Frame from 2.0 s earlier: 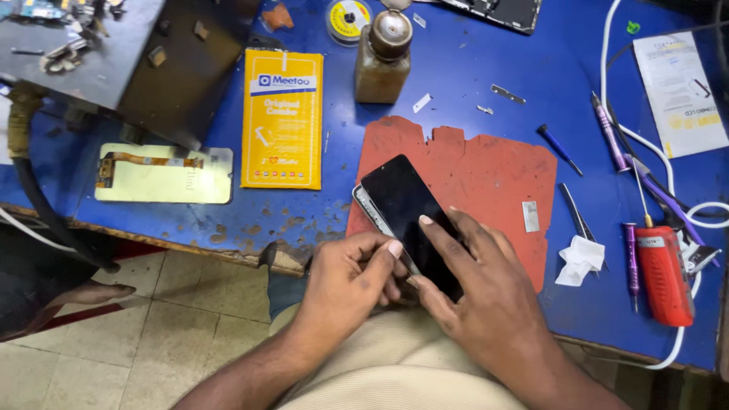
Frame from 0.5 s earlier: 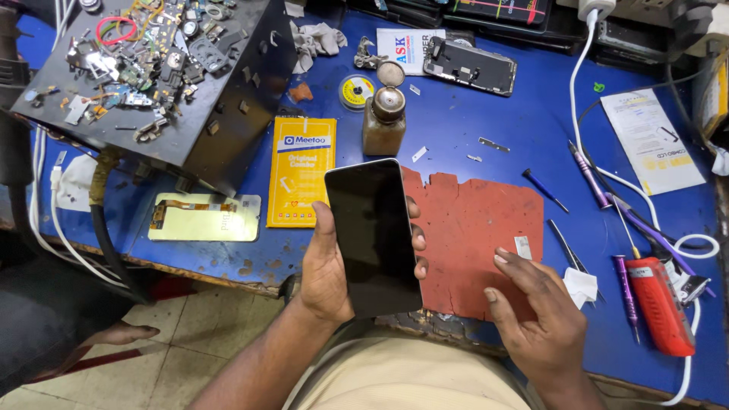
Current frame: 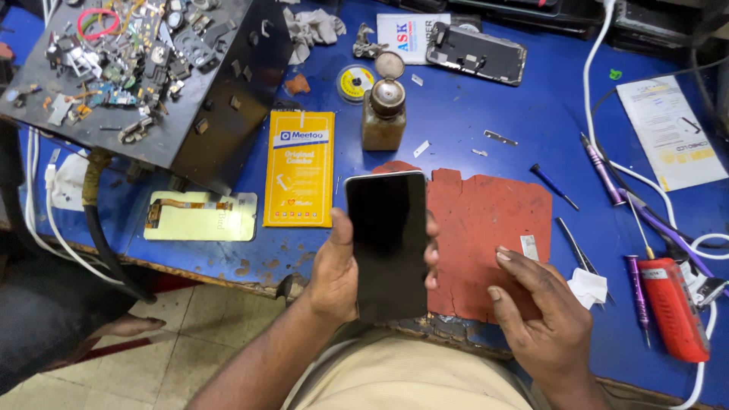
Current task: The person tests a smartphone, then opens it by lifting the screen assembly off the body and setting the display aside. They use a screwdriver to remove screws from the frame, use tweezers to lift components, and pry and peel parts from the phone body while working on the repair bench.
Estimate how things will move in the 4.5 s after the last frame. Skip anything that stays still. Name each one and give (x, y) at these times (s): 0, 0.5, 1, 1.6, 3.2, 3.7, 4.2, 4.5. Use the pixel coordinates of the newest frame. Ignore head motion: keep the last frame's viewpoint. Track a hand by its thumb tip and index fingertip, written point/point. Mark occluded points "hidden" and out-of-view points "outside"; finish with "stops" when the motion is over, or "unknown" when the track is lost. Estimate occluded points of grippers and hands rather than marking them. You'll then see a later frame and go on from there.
black smartphone with silver frame: (388, 246) (412, 241) (399, 232) (380, 234) hidden hidden hidden hidden
left hand: (329, 208)/(422, 197) (353, 201)/(444, 195) (340, 194)/(436, 204) (318, 197)/(411, 195) unknown
right hand: (495, 287)/(506, 257) (500, 287)/(512, 256) (432, 340)/(442, 300) (451, 326)/(459, 307) (508, 268)/(513, 255) unknown

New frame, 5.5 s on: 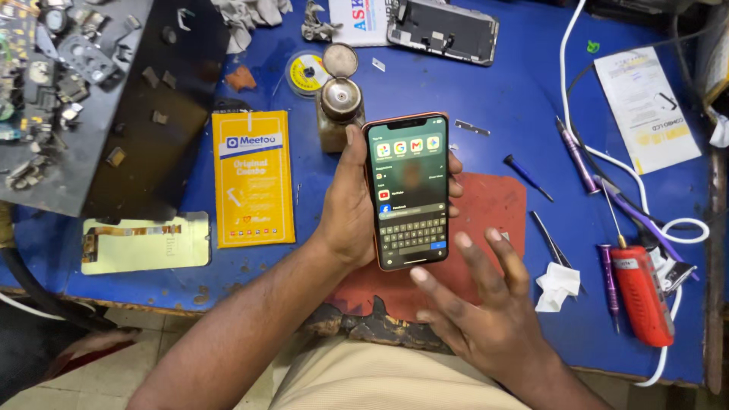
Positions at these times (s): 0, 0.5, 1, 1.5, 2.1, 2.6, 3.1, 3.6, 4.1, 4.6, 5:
orange smartphone body: (409, 191) (415, 201) (438, 201) (406, 191) (411, 198) (415, 204) (417, 204) (417, 208) (426, 214) (415, 204) (439, 212)
phone display with teal backing: (410, 191) (416, 202) (441, 202) (402, 192) (408, 200) (413, 205) (414, 205) (414, 209) (423, 215) (413, 205) (444, 211)
left hand: (343, 127)/(441, 135) (354, 132)/(447, 141) (394, 177)/(448, 170) (350, 146)/(434, 125) (364, 156)/(436, 128) (369, 166)/(438, 142) (372, 168)/(441, 133) (372, 169)/(438, 137) (373, 170)/(443, 140) (371, 160)/(435, 120) (448, 219)/(436, 129)
right hand: (420, 310)/(420, 272) (429, 293)/(465, 229) (430, 274)/(489, 216) (484, 254)/(564, 205) (492, 250)/(553, 205) (467, 260)/(524, 211) (453, 261)/(502, 208) (443, 257)/(487, 199) (395, 262)/(431, 179) (440, 259)/(482, 195) (415, 294)/(456, 206)

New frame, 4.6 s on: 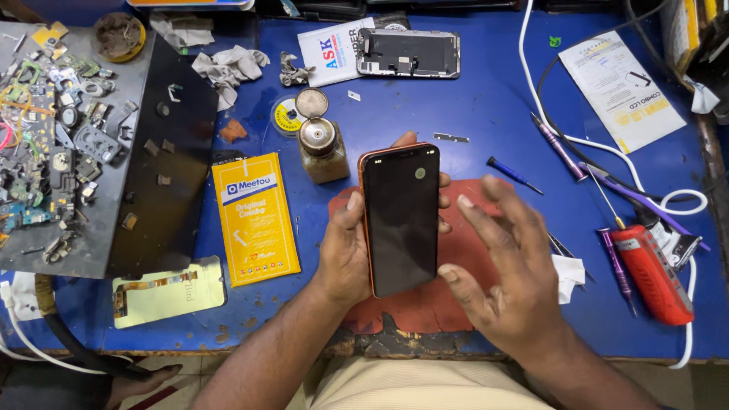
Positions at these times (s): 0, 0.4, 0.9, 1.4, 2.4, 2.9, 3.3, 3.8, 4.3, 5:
orange smartphone body: (400, 221) (425, 223) (426, 253) (415, 270) (427, 284) (426, 293) (432, 281) stops
phone display with teal backing: (402, 221) (433, 221) (454, 239) (444, 250) (431, 274) (433, 268) (444, 239) (450, 236) (433, 238) (431, 238)
left hand: (353, 188)/(411, 139) (434, 230)/(411, 149) (420, 233)/(410, 166) (390, 265)/(386, 198) (358, 319)/(354, 262) (353, 300)/(386, 238) (396, 246)/(411, 221) (390, 244)/(403, 224) (384, 253)/(392, 224) (386, 254)/(395, 223)
right hand: (438, 268)/(465, 201) (421, 304)/(447, 214) (461, 304)/(459, 225) (457, 299)/(453, 229) (460, 320)/(423, 239) (478, 300)/(445, 237) (485, 251)/(478, 221) (534, 308)/(548, 305) (566, 270)/(548, 282) (600, 268)/(570, 288)

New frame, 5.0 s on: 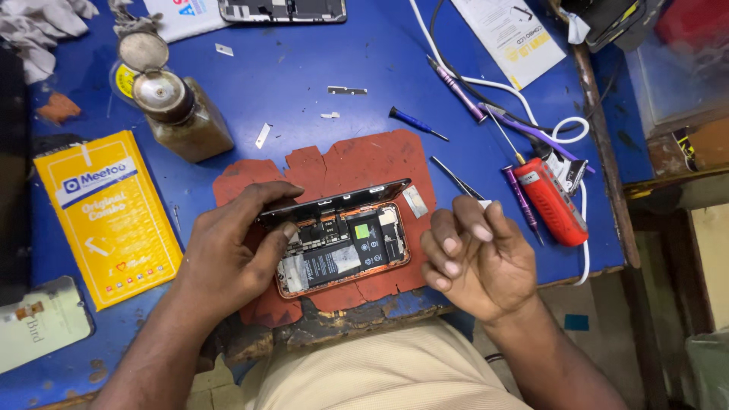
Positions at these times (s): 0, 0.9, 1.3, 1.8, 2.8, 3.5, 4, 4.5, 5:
phone display with teal backing: (336, 202) (337, 195) (339, 198) (342, 200) (339, 202) (334, 239) (342, 221) (343, 207) (337, 208)
left hand: (288, 229)/(292, 191) (286, 220)/(290, 183) (289, 221)/(302, 193) (277, 232)/(292, 203) (276, 234)/(295, 201) (255, 275)/(287, 244) (265, 262)/(290, 229) (272, 244)/(295, 216) (270, 246)/(291, 213)
right hand: (501, 201)/(475, 227) (438, 224)/(448, 202) (422, 234)/(438, 224) (449, 254)/(433, 242) (400, 291)/(363, 250) (416, 276)/(417, 299) (404, 274)/(363, 248) (411, 278)/(366, 254) (377, 281)/(335, 250)

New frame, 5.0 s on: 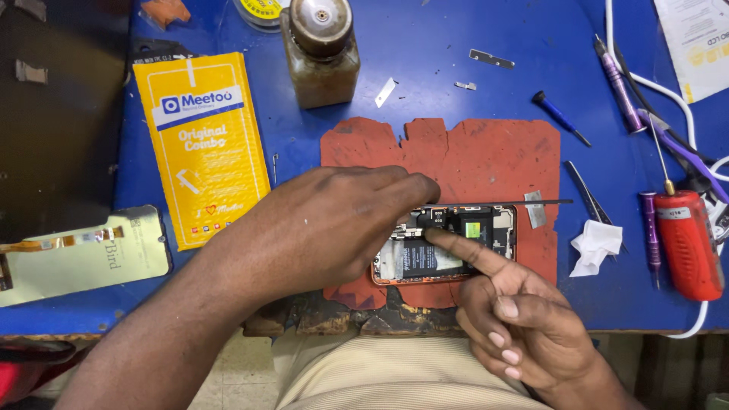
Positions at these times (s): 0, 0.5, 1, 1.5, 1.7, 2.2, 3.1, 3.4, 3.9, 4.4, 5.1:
orange smartphone body: (444, 245) (444, 245) (444, 245) (444, 245) (444, 245) (444, 245) (687, 90) (705, 18) (716, 27) stops
phone display with teal backing: (481, 204) (479, 206) (479, 205) (479, 206) (479, 206) (470, 182) (353, 251) (403, 246) (447, 269) (455, 217) (451, 221)
brown bottle with metal flip cap: (323, 55) (323, 55) (323, 55) (323, 55) (323, 55) (323, 55) (323, 55) (323, 55) (323, 55) (329, 43) (165, 146)
left hand: (388, 227)/(421, 197) (380, 234)/(415, 203) (379, 231)/(413, 202) (381, 231)/(414, 203) (380, 232)/(415, 205) (394, 190)/(406, 170) (317, 220)/(312, 194) (397, 206)/(388, 179) (476, 232)/(458, 184) (355, 84)/outside (226, 171)/(119, 116)
right hand: (503, 296)/(434, 240) (501, 297)/(432, 238) (502, 290)/(439, 241) (501, 302)/(431, 239) (495, 294)/(432, 238) (521, 331)/(476, 297) (655, 147)/outside (671, 54)/outside (487, 245)/(470, 178) (502, 225)/(504, 155) (480, 259)/(490, 160)

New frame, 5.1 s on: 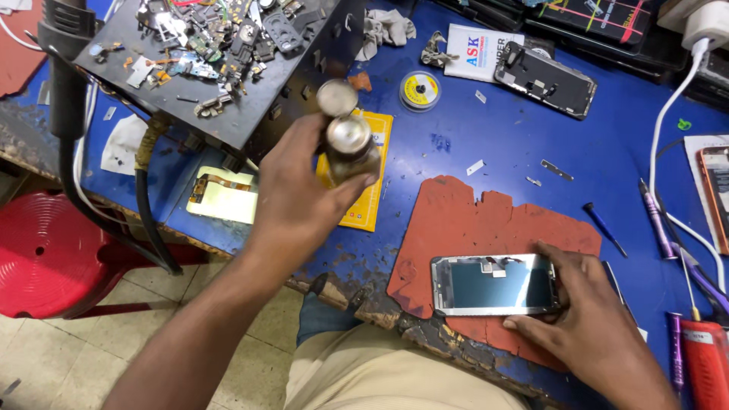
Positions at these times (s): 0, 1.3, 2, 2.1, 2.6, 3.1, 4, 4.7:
phone display with teal backing: (494, 285) (483, 284) (490, 284) (489, 283) (482, 279) (440, 216) stops
phone display with black backing: (544, 80) (544, 80) (543, 80) (547, 78) (561, 69) (669, 290) (375, 227) (465, 291)
brown bottle with metal flip cap: (351, 150) (409, 37) (401, 45) (401, 45) (401, 45) (401, 45) hidden hidden
left hand: (374, 175)/(343, 127) (412, 67)/(385, 8) (469, 318)/(489, 251) (467, 318)/(486, 251) (460, 313)/(474, 249) (422, 249)/(425, 190) (401, 296)/(366, 188) (457, 334)/(490, 255)
right hand: (513, 324)/(539, 245) (502, 325)/(534, 246) (557, 102)/(580, 56) unknown

